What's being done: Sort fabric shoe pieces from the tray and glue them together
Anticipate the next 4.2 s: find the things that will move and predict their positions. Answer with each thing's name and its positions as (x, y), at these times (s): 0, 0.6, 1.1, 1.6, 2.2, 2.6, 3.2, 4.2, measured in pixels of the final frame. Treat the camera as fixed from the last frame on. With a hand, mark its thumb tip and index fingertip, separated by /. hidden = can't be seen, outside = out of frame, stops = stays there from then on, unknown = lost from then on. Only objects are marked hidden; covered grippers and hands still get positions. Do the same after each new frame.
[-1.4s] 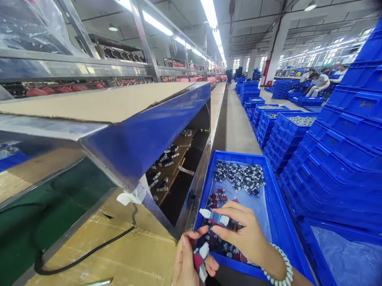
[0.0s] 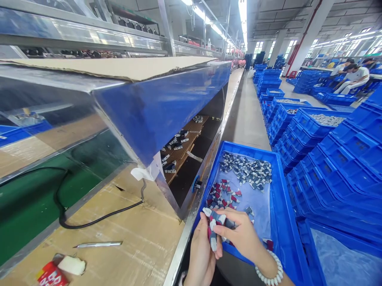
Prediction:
bunch of grey, red and white fabric pieces: (213, 234) (211, 245) (209, 244) (229, 251) (223, 234) (227, 244) (238, 241) hidden
stack of blue-grey and white fabric pieces: (219, 218) (221, 235) (221, 236) (246, 243) (240, 238) (245, 233) hidden hidden
left hand: (203, 210)/(220, 219) (237, 251)/(215, 216) (227, 245)/(209, 216) (240, 267)/(240, 226) (234, 236)/(229, 214) (241, 234)/(241, 239) (250, 246)/(240, 236) unknown
right hand: (213, 227)/(211, 220) (225, 243)/(219, 227) (222, 243)/(220, 230) (243, 229)/(243, 219) (238, 208)/(233, 206) (246, 203)/(242, 204) (268, 203)/(244, 193) (194, 135)/(194, 131)

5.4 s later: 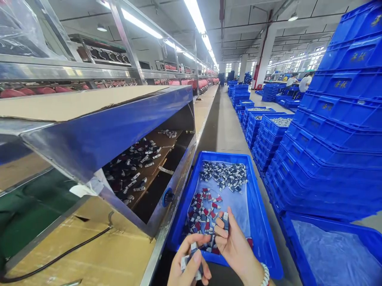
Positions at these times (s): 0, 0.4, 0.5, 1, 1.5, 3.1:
bunch of grey, red and white fabric pieces: hidden hidden hidden (180, 266) (180, 262) (194, 264)
small bunch of grey fabric pieces: (224, 222) (223, 228) (224, 228) (219, 231) (207, 263) hidden
right hand: (228, 208)/(220, 214) (227, 213)/(219, 217) (224, 213)/(219, 218) (218, 217)/(218, 225) (191, 269)/(187, 252) (196, 273)/(193, 264)

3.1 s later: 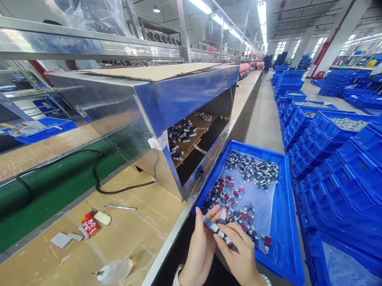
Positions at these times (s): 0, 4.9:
left hand: (199, 207)/(219, 206) (215, 212)/(214, 206)
right hand: (218, 236)/(217, 228) (234, 199)/(229, 204)

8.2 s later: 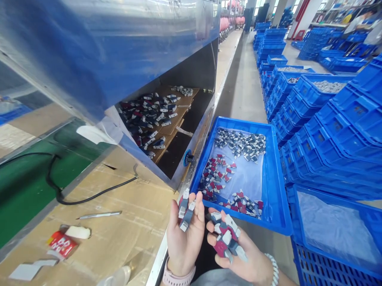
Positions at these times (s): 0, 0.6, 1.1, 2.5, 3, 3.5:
handful of maroon, grey and white fabric pieces: (226, 235) (244, 201) (243, 213) (253, 210) (245, 200) (240, 197)
small bunch of maroon and grey fabric pieces: (186, 211) (212, 211) (217, 223) (203, 210) (205, 211) (210, 211)
left hand: (178, 203)/(186, 197) (222, 208)/(212, 201) (242, 226)/(217, 214) (211, 209)/(199, 202) (211, 209)/(200, 202) (218, 209)/(206, 202)
right hand: (224, 216)/(211, 212) (246, 196)/(256, 185) (249, 220)/(259, 203) (259, 187)/(252, 181) (248, 182)/(246, 180) (240, 182)/(244, 187)

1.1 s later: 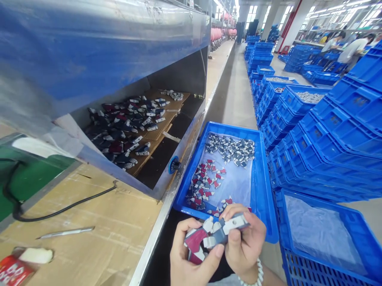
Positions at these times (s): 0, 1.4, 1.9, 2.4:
handful of maroon, grey and white fabric pieces: (226, 228) (236, 224) (231, 212) (226, 207)
small bunch of maroon and grey fabric pieces: (198, 241) (186, 225) (187, 225) (193, 225)
left hand: (223, 243)/(199, 230) (194, 224)/(182, 215) (194, 224)/(183, 215) (201, 223)/(190, 215)
right hand: (232, 235)/(243, 216) (243, 198)/(237, 191) (233, 191)/(232, 189) (227, 192)/(230, 197)

